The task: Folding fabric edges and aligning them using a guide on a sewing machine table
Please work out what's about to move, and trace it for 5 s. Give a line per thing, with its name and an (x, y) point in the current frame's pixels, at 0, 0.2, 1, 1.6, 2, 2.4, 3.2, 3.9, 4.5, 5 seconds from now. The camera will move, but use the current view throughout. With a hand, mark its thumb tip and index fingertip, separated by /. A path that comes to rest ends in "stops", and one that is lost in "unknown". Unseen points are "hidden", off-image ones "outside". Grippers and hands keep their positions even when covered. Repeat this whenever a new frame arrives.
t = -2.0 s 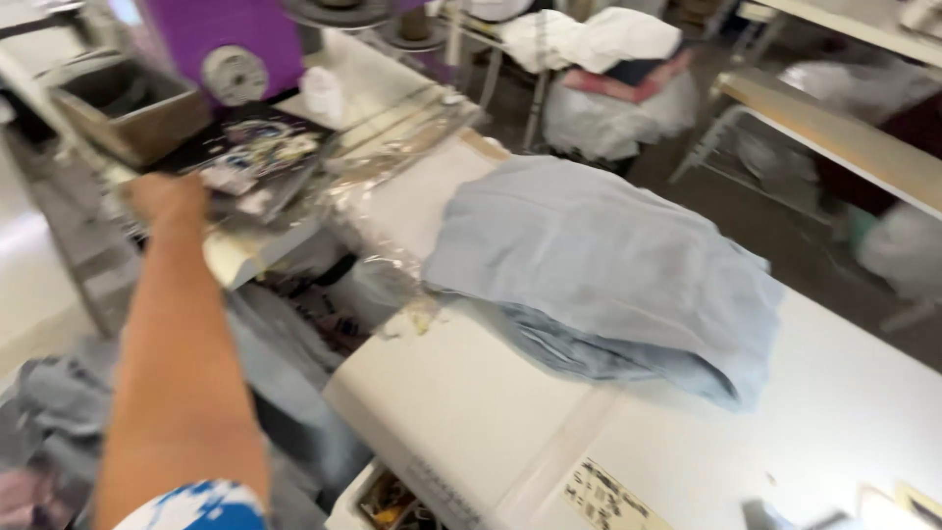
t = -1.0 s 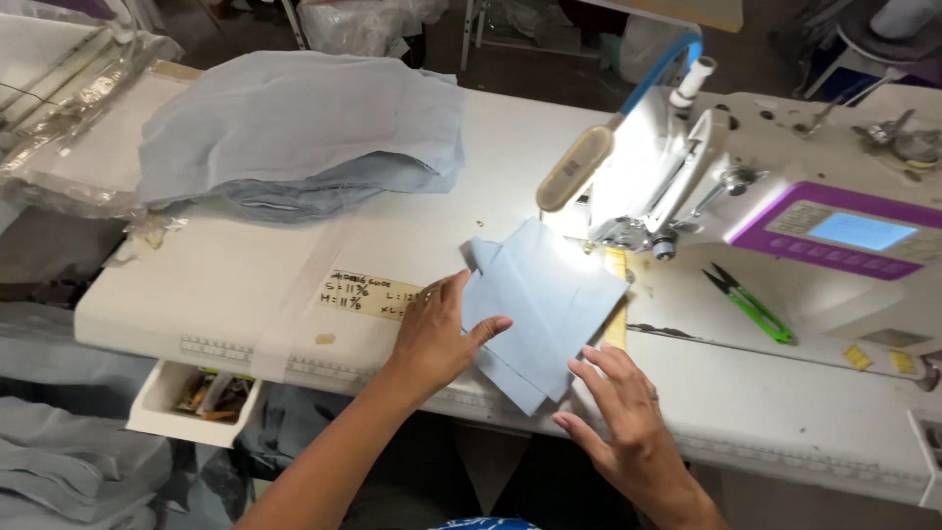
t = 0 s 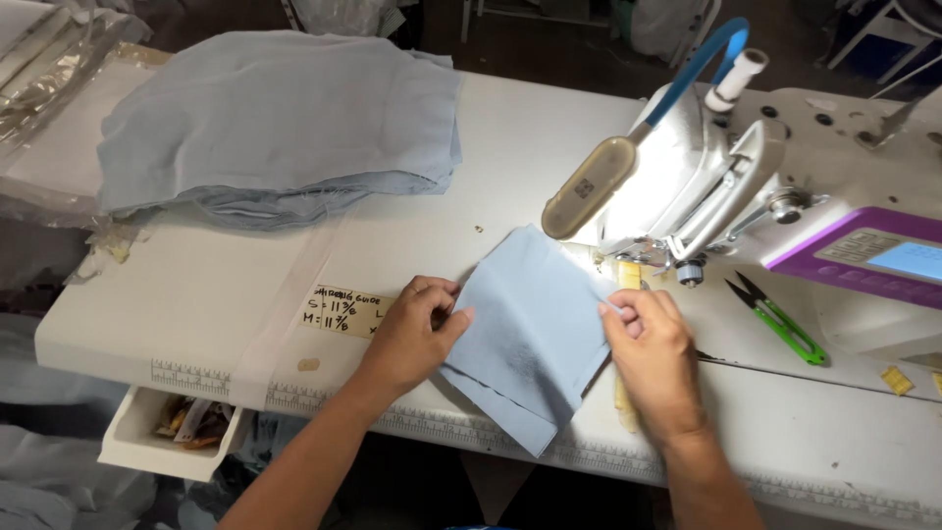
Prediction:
stack of light blue fabric squares: (527, 336) (536, 330) (519, 324) (482, 346) (373, 408) (316, 298) (362, 183) (386, 176) (475, 174) (402, 194)
left hand: (470, 319)/(447, 327) (465, 325)/(449, 330) (44, 477)/outside (135, 392)/(49, 419) (282, 346)/(381, 338) (303, 274)/(308, 220) (319, 169)/(312, 128) (386, 261)/(387, 236) unknown
right hand: (600, 309)/(610, 306) (625, 306)/(636, 302) (496, 432)/(507, 382) (476, 440)/(476, 392) (443, 454)/(419, 429) (418, 392)/(365, 373) (376, 294)/(379, 239) (424, 253)/(419, 244) (435, 256)/(437, 255) (421, 251)/(416, 242)

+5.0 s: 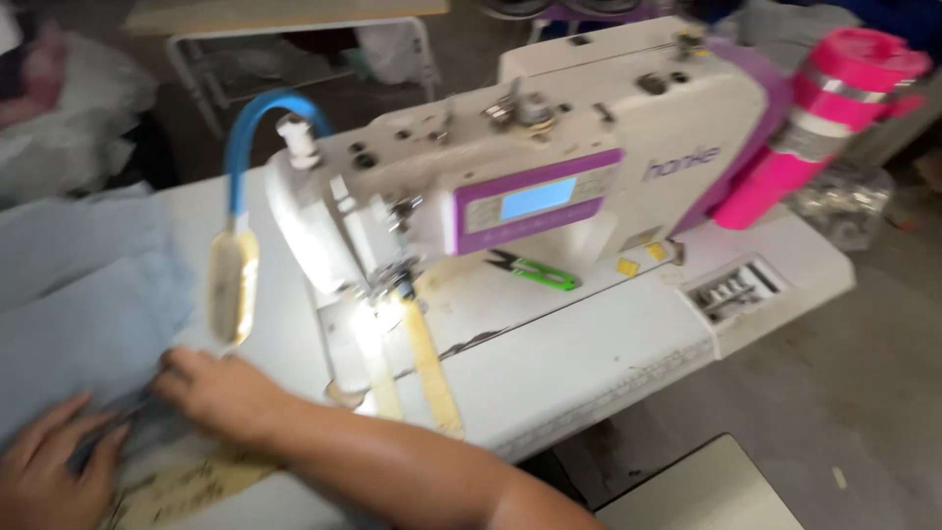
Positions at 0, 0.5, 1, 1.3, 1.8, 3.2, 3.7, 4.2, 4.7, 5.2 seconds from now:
stack of light blue fabric squares: (81, 361) (62, 392) stops
plain light blue fabric square: hidden (52, 369) (242, 434) (283, 439) (282, 433) (284, 427) (282, 428) (282, 429) (289, 427) (301, 419)
left hand: (116, 418)/(107, 413) (101, 431)/(97, 427) outside/(276, 490) outside/(311, 508) (307, 529)/(302, 529) (313, 517)/(330, 500) (307, 523)/(326, 499) (305, 528)/(320, 499) (312, 521)/(318, 508) (336, 472)/(324, 488)
right hand: (160, 396)/(159, 387) (177, 393)/(172, 388) (355, 461)/(339, 459) (391, 482)/(377, 475) (386, 481)/(382, 472) (387, 476)/(378, 465) (390, 481)/(376, 466) (388, 481)/(376, 468) (385, 485)/(380, 474) (385, 454)/(391, 451)

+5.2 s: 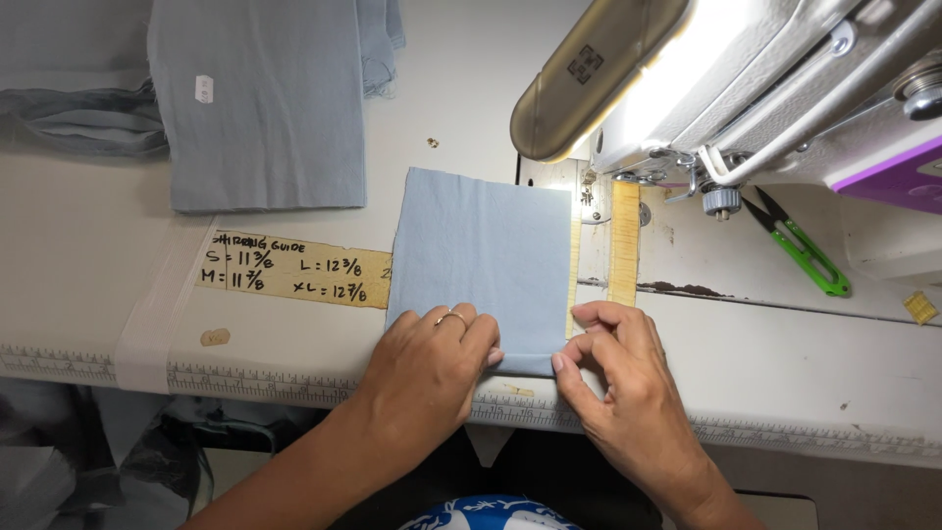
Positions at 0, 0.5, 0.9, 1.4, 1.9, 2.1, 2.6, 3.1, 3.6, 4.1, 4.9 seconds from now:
plain light blue fabric square: (481, 272) (477, 269) (476, 268) (474, 270) (472, 348) (502, 364) (501, 358) (500, 361) (504, 357) (512, 272) (514, 264)
left hand: (495, 347)/(477, 356) (496, 338)/(481, 338) (495, 338)/(480, 337) (467, 337)/(484, 342) (566, 387)/(568, 338) (609, 368)/(598, 328) (604, 362)/(600, 329) (604, 361)/(599, 327) (604, 356)/(601, 322) (600, 270)/(598, 230) (606, 257)/(602, 224)
right hand: (561, 363)/(567, 363) (559, 349)/(568, 359) (555, 347)/(568, 357) (554, 345)/(567, 333) (590, 309)/(596, 314) (590, 283)/(593, 288) (600, 287)/(600, 286) (595, 284)/(595, 284) (662, 328)/(607, 291) (668, 253)/(608, 203) (647, 224)/(600, 190)

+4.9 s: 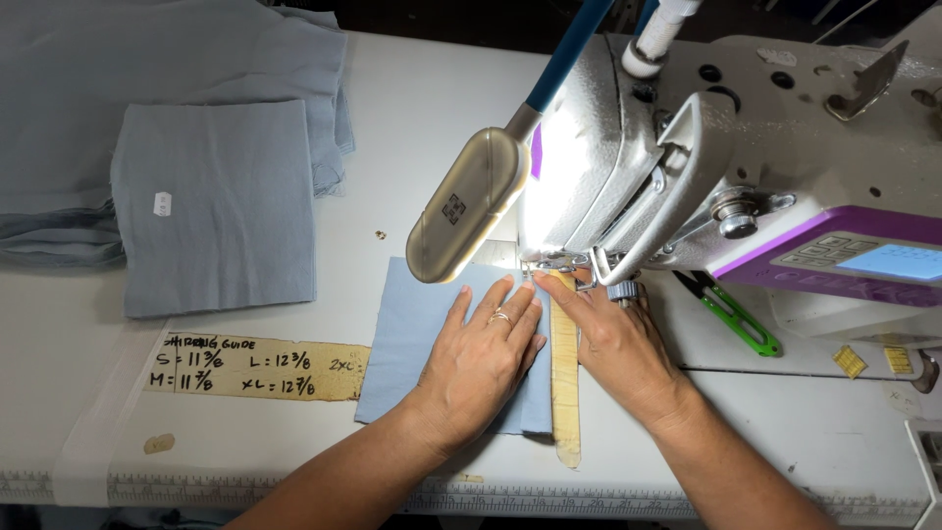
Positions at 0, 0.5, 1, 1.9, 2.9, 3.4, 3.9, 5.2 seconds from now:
left hand: (542, 336)/(537, 304) (543, 334)/(538, 303) (543, 332)/(537, 300) (538, 373)/(559, 370) (554, 383)/(549, 382) (549, 385)/(545, 377) (502, 480)/(516, 425) (515, 494)/(516, 425)
right hand: (579, 301)/(533, 272) (580, 300)/(534, 265) (584, 305)/(541, 268) (556, 424)/(550, 406) (557, 402)/(573, 377) (560, 408)/(564, 394) (528, 437)/(527, 428) (550, 448)/(523, 413)

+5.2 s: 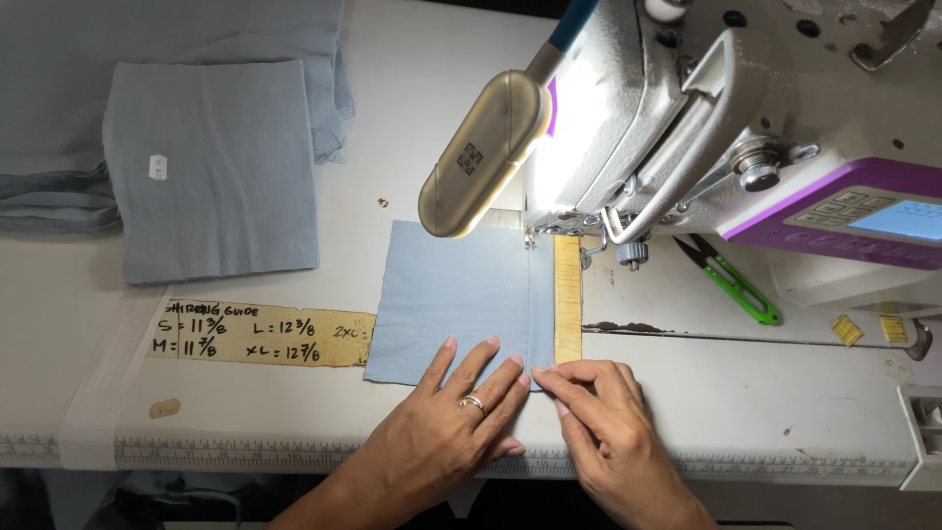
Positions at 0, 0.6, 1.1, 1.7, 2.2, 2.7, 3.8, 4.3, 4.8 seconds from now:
plain light blue fabric square: (462, 308) (464, 306) (465, 292) (468, 216) (470, 165) (467, 162) outside outside hidden
left hand: (528, 445)/(529, 380) (510, 407)/(531, 381) (529, 417)/(538, 367) (540, 334)/(535, 283) (514, 290)/(518, 236) (515, 260)/(514, 206) (614, 489)/(645, 437) (614, 496)/(644, 459) (247, 289)/(254, 258)
right hand: (562, 402)/(536, 369) (585, 398)/(556, 376) (585, 393)/(551, 368) (603, 290)/(560, 282) (589, 253)/(565, 241) (593, 280)/(593, 250) outside outside unknown

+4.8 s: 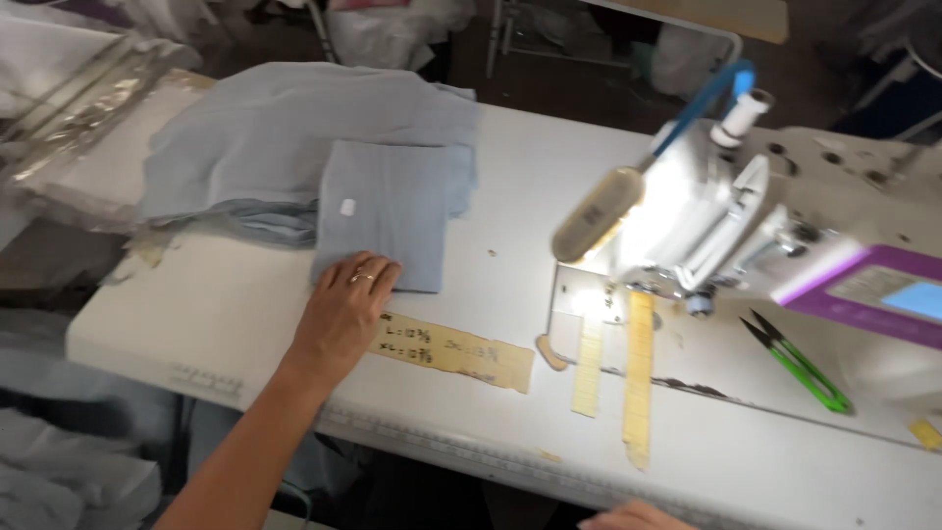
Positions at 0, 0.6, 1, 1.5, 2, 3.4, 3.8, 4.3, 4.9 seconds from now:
light blue fabric square with white sticker: (383, 215) (378, 204) (380, 191) (529, 349) (530, 355) (534, 350) stops
left hand: (386, 295)/(397, 272) (382, 267)/(383, 268) (390, 250)/(391, 244) (493, 423)/(516, 410) (504, 437)/(519, 433) (523, 431)/(507, 431) (523, 436)/(524, 423) (521, 441)/(547, 431) (530, 448)/(539, 434)

